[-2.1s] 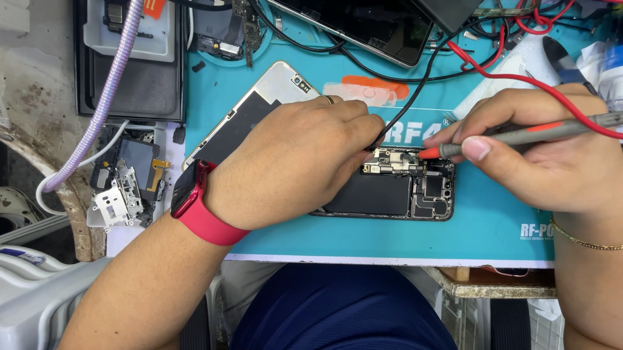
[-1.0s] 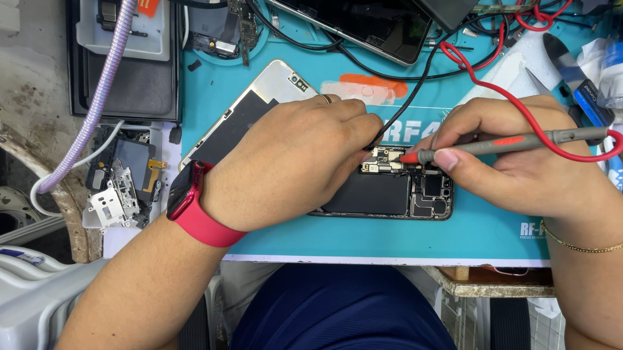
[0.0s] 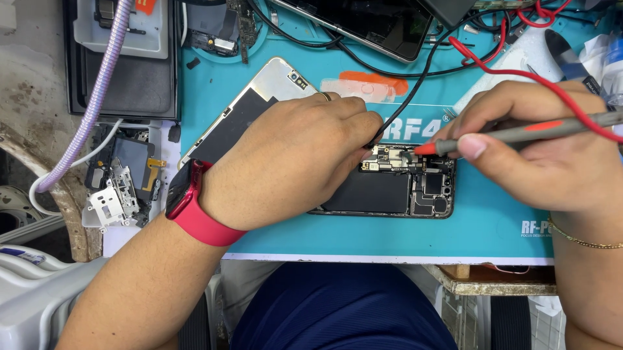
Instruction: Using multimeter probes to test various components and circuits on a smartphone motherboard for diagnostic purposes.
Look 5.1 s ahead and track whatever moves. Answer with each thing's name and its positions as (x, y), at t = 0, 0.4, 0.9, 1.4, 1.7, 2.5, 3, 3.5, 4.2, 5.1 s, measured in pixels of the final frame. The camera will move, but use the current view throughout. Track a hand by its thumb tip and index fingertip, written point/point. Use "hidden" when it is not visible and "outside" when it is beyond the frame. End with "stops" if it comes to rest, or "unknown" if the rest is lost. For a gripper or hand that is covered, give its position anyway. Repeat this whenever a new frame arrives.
grey and red multimeter probe: (521, 132) (516, 133) (515, 125) (516, 126) (524, 123) (543, 125) (528, 130) (513, 128) (518, 122) (530, 114)
black multimeter probe lead: (377, 135) (377, 136) (377, 135) (378, 134) (378, 131) (394, 133) (395, 137) (401, 137) (403, 136) (398, 138)
left hand: (367, 146)/(352, 147) (365, 147)/(352, 148) (367, 149)/(350, 148) (367, 149)/(352, 146) (374, 148)/(359, 142) (394, 150)/(394, 145) (392, 154)/(393, 149) (397, 149)/(386, 150) (403, 150)/(400, 144) (403, 153)/(406, 144)
right hand: (460, 136)/(463, 138) (448, 132)/(455, 146) (453, 124)/(461, 129) (452, 129)/(457, 132) (463, 123)/(466, 121) (488, 123)/(475, 140) (466, 132)/(465, 143) (454, 132)/(447, 131) (460, 128)/(455, 127) (470, 109)/(471, 110)

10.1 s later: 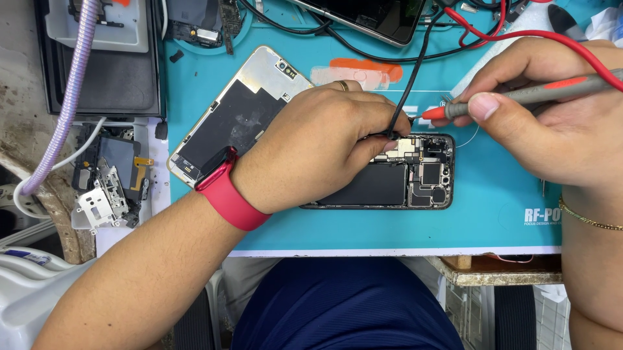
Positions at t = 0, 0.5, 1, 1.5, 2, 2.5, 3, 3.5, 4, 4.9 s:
grey and red multimeter probe: (528, 94) (526, 94) (530, 95) (527, 99) (524, 100) (523, 100) (523, 100) (522, 101) (527, 100) (527, 115)
black multimeter probe lead: (390, 130) (390, 130) (390, 130) (387, 129) (386, 129) (386, 129) (386, 129) (386, 130) (386, 130) (375, 115)
left hand: (395, 147)/(403, 137) (395, 145)/(403, 136) (395, 146)/(405, 136) (394, 147)/(405, 132) (392, 146)/(405, 133) (392, 145)/(404, 132) (391, 145)/(403, 133) (392, 147)/(404, 133) (393, 147)/(404, 132) (378, 132)/(380, 124)
right hand: (468, 90)/(466, 97) (468, 90)/(466, 97) (473, 91)/(472, 93) (464, 94)/(464, 97) (459, 95)/(460, 96) (459, 95)/(462, 98) (461, 96)/(460, 100) (461, 97)/(460, 101) (464, 98)/(467, 101) (451, 130)/(453, 133)

